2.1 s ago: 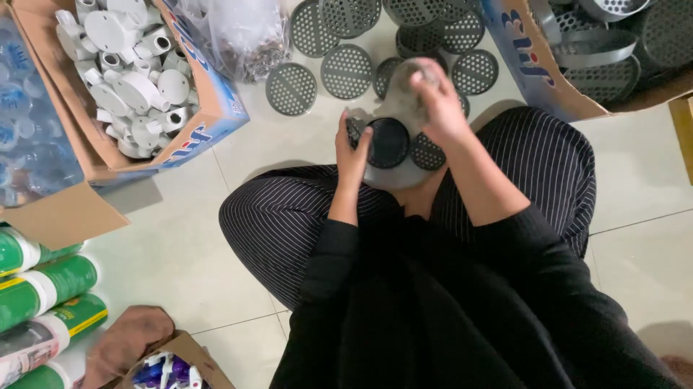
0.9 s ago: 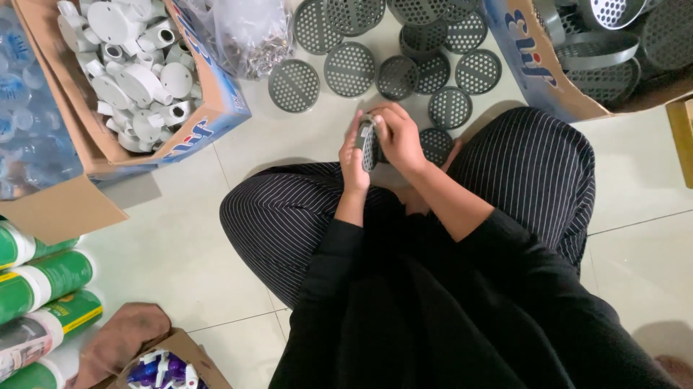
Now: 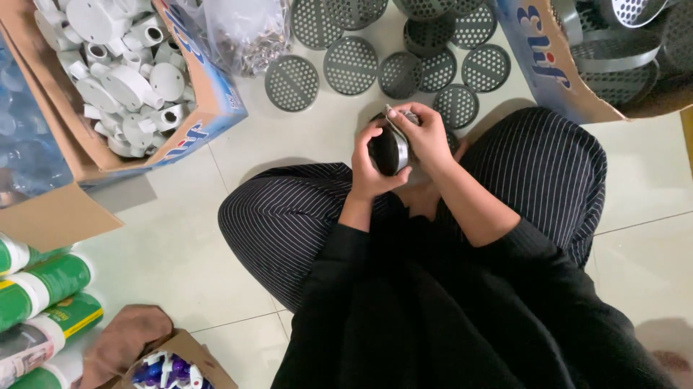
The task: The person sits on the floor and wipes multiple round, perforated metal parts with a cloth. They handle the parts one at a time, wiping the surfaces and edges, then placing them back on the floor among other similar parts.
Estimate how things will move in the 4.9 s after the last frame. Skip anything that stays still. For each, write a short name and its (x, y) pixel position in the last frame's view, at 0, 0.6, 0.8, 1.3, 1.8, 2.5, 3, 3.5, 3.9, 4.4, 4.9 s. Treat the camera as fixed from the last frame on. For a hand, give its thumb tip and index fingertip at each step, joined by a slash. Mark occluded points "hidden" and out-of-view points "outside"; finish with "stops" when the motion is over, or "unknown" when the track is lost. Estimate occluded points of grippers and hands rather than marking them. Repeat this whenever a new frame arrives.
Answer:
gray wiping cloth: (398, 116) (384, 130) (377, 128) (391, 135) (385, 157) (374, 145) (391, 147) (545, 47) (427, 87) (391, 123) (394, 128)
round gray perforated cover: (389, 147) (376, 143) (367, 143) (376, 147) (370, 146) (363, 141) (359, 132) (613, 26) hidden hidden hidden
small round gray perforated cover: (405, 138) (405, 138) (405, 138) (405, 138) (405, 138) hidden hidden (400, 131) (393, 114) (380, 152) (385, 148)
left hand: (410, 168)/(378, 130) (382, 151)/(377, 148) (378, 137)/(374, 141) (384, 145)/(376, 160) (379, 152)/(368, 162) (348, 131)/(358, 116) (322, 129)/(371, 113) (405, 154)/(388, 115) (390, 133)/(388, 135) (386, 145)/(391, 140) (363, 143)/(376, 141)
right hand: (384, 112)/(388, 111) (378, 125)/(377, 105) (365, 152)/(371, 115) (378, 121)/(378, 116) (383, 122)/(366, 149) (365, 139)/(377, 133) (378, 135)/(376, 134) (584, 31)/(567, 8) (437, 63)/(429, 69) (388, 97)/(390, 94) (390, 105)/(390, 113)

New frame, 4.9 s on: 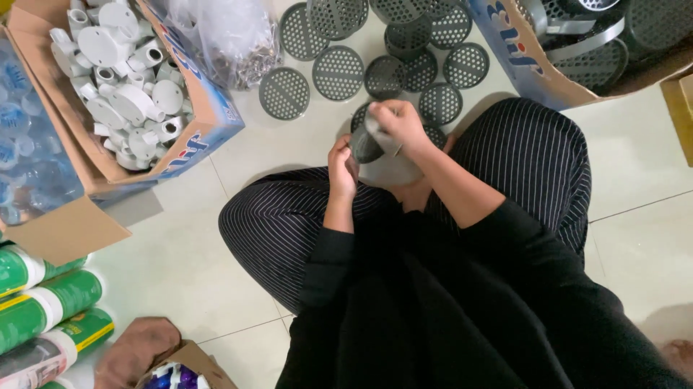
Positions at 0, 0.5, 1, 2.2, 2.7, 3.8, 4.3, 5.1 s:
gray wiping cloth: (380, 130) (363, 146) (358, 147) (357, 151) (334, 157) (358, 129) (386, 89) (353, 128)
small round gray perforated cover: (366, 144) (345, 148) (351, 144) (334, 148) (342, 145) (345, 140) (354, 139) (344, 149)
left hand: (350, 145)/(362, 142) (320, 142)/(344, 128) (335, 138)/(350, 139) (317, 137)/(338, 128) (321, 135)/(348, 115) (345, 143)/(341, 123) (341, 130)/(333, 116) (338, 128)/(332, 115)
right hand: (374, 108)/(375, 116) (368, 120)/(363, 128) (351, 138)/(358, 132) (349, 143)/(348, 138) (343, 168)/(328, 153) (369, 152)/(368, 147) (380, 96)/(384, 92) (347, 140)/(358, 121)

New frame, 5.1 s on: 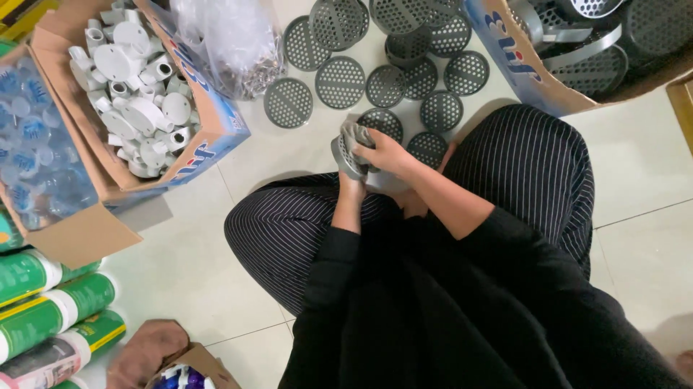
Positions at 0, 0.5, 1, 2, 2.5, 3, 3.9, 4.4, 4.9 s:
gray wiping cloth: (356, 137) (524, 44) (362, 121) (373, 115) (330, 161) (343, 127) (347, 141) (329, 170) (368, 120)
small round gray perforated cover: (348, 158) (499, 20) hidden hidden hidden hidden hidden hidden hidden
round gray perforated cover: (381, 125) (378, 133) (366, 147) (353, 155) (340, 147) (344, 152) (338, 150) (333, 137) (353, 145)
left hand: (342, 138)/(336, 125) (388, 162)/(384, 152) (357, 140)/(364, 142) (308, 153)/(347, 128) (304, 145)/(335, 125) (310, 144)/(338, 122) (306, 153)/(323, 125) (327, 154)/(330, 148) (349, 143)/(346, 127)
right hand: (350, 149)/(362, 131) (521, 46)/(522, 45) (362, 137)/(363, 105) (362, 123)/(364, 109) (322, 165)/(319, 135) (344, 147)/(335, 131) (353, 152)/(341, 143) (335, 184)/(323, 170) (378, 126)/(366, 120)

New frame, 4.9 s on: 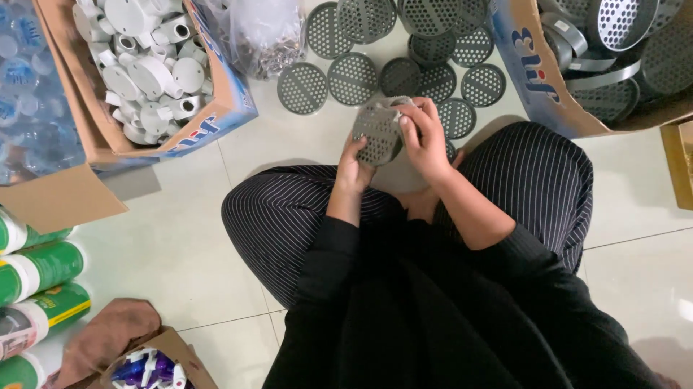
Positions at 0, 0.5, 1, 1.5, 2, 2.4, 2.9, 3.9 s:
gray wiping cloth: (396, 109) (370, 136) (401, 97) (375, 157) (432, 97) (545, 59) (380, 126) (391, 134)
round gray perforated cover: (377, 133) (374, 171) (382, 142) (365, 137) (400, 120) hidden hidden hidden
small round gray perforated cover: (448, 152) (448, 152) (448, 152) (448, 152) (448, 152) (432, 154) (365, 124) (359, 140)
left hand: (367, 131)/(365, 116) (365, 159)/(382, 168) (349, 135)/(384, 124) (331, 131)/(362, 118) (347, 127)/(388, 123) (416, 180)/(421, 171) (370, 146)/(370, 141) (335, 142)/(346, 127)
right hand: (405, 116)/(394, 109) (384, 122)/(375, 128) (393, 120)/(404, 99) (381, 161)/(376, 167) (416, 104)/(421, 95) (559, 58)/(545, 48) (373, 142)/(380, 113) (380, 119)/(379, 126)

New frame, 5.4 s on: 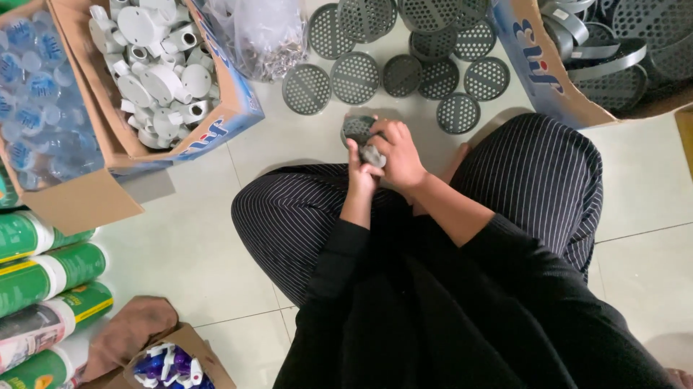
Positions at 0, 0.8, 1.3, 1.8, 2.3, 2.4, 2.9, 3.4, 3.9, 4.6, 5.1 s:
gray wiping cloth: (372, 156) (370, 145) (395, 116) (382, 153) (440, 57) (530, 51) (461, 58) (381, 121) (414, 104) (383, 137) (398, 110)
small round gray perforated cover: (360, 133) (366, 141) (378, 137) (366, 140) (478, 52) outside hidden hidden hidden hidden hidden
round gray perforated cover: (355, 78) (355, 78) (355, 78) (355, 78) (355, 78) (355, 78) (383, 108) (387, 100) (380, 130) (366, 140) (362, 132)
round gray perforated cover: (306, 89) (306, 89) (306, 89) (306, 89) (306, 89) (306, 89) (340, 135) (350, 124) stops
small round dark perforated cover: (402, 76) (402, 76) (402, 76) (402, 76) (402, 76) (402, 76) (423, 83) (454, 81) stops
left hand: (350, 132)/(373, 124) (345, 132)/(356, 116) (362, 127)/(360, 114) (354, 127)/(361, 120) (361, 99)/(357, 89) (363, 103)/(348, 92) (378, 133)/(378, 138) (397, 123)/(388, 120) (362, 140)/(371, 130) (354, 127)/(368, 130) (330, 125)/(351, 117)
right hand: (360, 175)/(372, 146) (371, 148)/(371, 141) (392, 111)/(396, 112) (372, 130)/(372, 147) (463, 51)/(448, 55) (546, 13)/outside (472, 39)/(452, 37) (370, 129)/(373, 108) (403, 83)/(407, 97) (372, 141)/(383, 127) (392, 110)/(390, 108)

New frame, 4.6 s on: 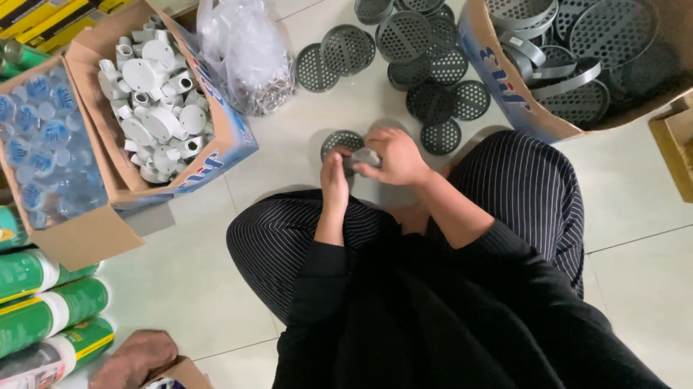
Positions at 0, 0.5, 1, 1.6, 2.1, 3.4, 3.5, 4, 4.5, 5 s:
gray wiping cloth: (365, 160) (378, 135) (364, 157) (387, 133) (337, 180) (381, 138) (378, 147) (348, 174) (349, 143) (352, 153)
round gray perforated cover: (351, 164) (349, 157) (353, 163) (367, 163) (345, 157) (347, 156) (351, 156) (350, 148) (355, 158) (343, 160)
left hand: (337, 153)/(352, 154) (317, 152)/(336, 144) (336, 157)/(354, 160) (344, 145)/(342, 143) (302, 150)/(337, 135) (310, 159)/(321, 133) (311, 163)/(335, 144) (330, 155)/(350, 148) (322, 155)/(345, 139) (310, 162)/(325, 134)
right hand: (355, 165)/(366, 151) (372, 135)/(371, 133) (352, 160)/(360, 152) (377, 130)/(378, 128) (338, 193)/(326, 165) (377, 128)/(378, 122) (386, 127)/(383, 130) (341, 191)/(339, 164) (352, 167)/(339, 148) (366, 163)/(352, 150)

